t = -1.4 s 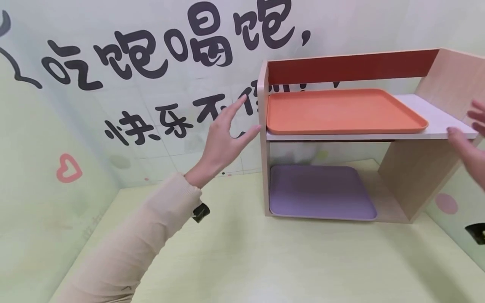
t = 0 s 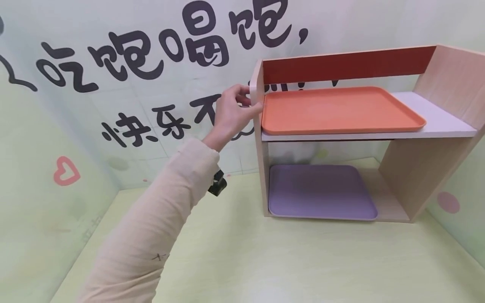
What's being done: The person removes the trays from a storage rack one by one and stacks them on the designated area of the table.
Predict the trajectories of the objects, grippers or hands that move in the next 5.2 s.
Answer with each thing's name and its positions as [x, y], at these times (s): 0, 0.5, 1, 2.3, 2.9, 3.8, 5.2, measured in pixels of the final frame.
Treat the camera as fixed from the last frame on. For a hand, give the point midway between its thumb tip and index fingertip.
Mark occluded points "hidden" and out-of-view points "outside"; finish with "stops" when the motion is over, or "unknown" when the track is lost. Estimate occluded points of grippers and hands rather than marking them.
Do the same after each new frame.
wooden storage rack: [361, 136] [355, 139] [328, 140] [252, 147] stops
orange tray: [333, 110] [329, 112] [304, 115] [230, 123] [232, 123] stops
purple tray: [319, 191] [318, 193] [299, 195] [244, 199] stops
left hand: [251, 99] [245, 103] [216, 109] [137, 119] [140, 119] stops

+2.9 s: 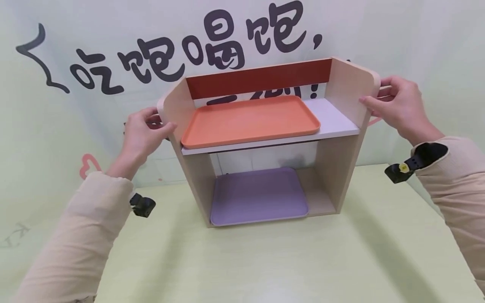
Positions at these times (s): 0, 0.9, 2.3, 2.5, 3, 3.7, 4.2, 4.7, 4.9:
orange tray: [249, 120] [249, 121] [249, 120] [249, 120] [250, 121] [254, 122] [256, 125] [259, 128] [260, 128]
right hand: [356, 95] [355, 95] [306, 116] [305, 118] [306, 121] [312, 126] [315, 132] [318, 139] [318, 141]

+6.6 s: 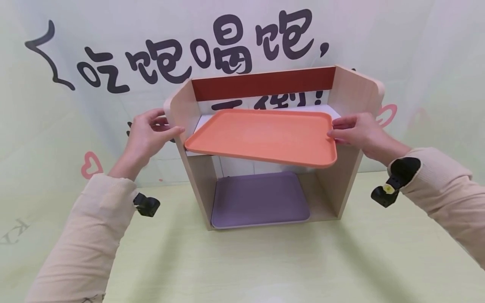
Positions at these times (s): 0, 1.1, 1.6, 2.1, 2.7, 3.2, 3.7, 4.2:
orange tray: [268, 136] [273, 145] [274, 144] [274, 145] [276, 145] stops
right hand: [319, 129] [329, 142] [334, 132] [329, 133] [337, 129] stops

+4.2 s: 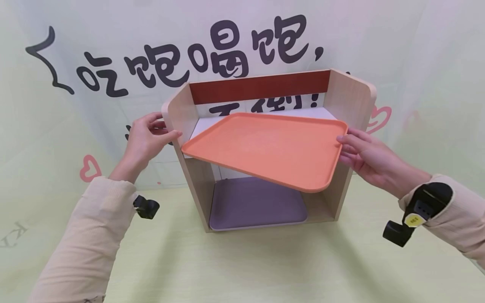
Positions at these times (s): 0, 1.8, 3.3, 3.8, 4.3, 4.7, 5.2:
orange tray: [274, 148] hidden [296, 210] [293, 226] [289, 243] [283, 253] [279, 265]

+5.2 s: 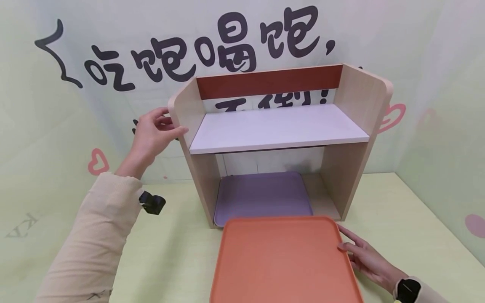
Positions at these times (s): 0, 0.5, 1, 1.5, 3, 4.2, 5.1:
right hand: [332, 234] [335, 242] [331, 242] [331, 245] [326, 244] [304, 210] [304, 212]

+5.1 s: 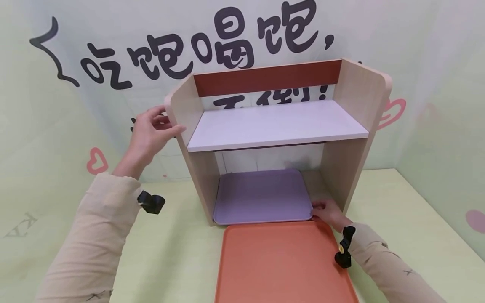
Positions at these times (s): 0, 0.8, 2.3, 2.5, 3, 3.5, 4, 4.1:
purple tray: [262, 196] [263, 197] [269, 208] [270, 210] [272, 214] stops
right hand: [303, 209] [304, 212] [309, 231] [310, 236] [311, 244] [320, 225] [312, 212] [312, 212]

